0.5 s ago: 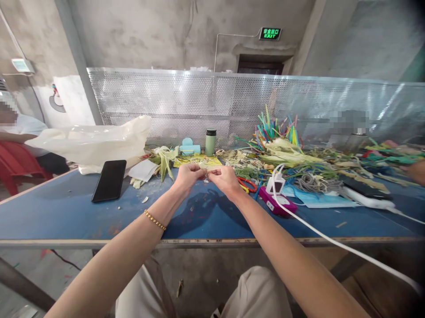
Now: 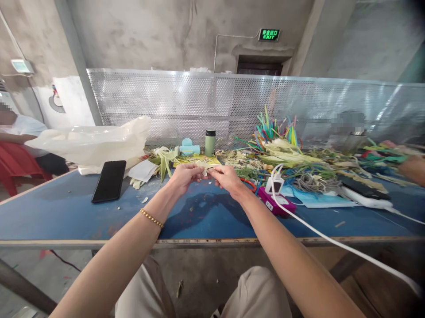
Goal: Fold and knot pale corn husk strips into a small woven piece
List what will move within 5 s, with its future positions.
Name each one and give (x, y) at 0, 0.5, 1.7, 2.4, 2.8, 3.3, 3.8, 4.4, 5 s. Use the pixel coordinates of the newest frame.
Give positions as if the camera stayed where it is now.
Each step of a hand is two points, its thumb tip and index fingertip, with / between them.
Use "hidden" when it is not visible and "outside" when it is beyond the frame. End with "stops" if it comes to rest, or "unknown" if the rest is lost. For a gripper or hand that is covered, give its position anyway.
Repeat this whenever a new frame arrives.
right hand: (209, 171)/(210, 178) (207, 176)/(207, 171) (213, 174)/(201, 168) (209, 168)/(209, 173) (212, 166)/(214, 170) (208, 165)/(212, 169) (210, 165)/(215, 169) (209, 169)/(213, 172) (210, 171)/(214, 175)

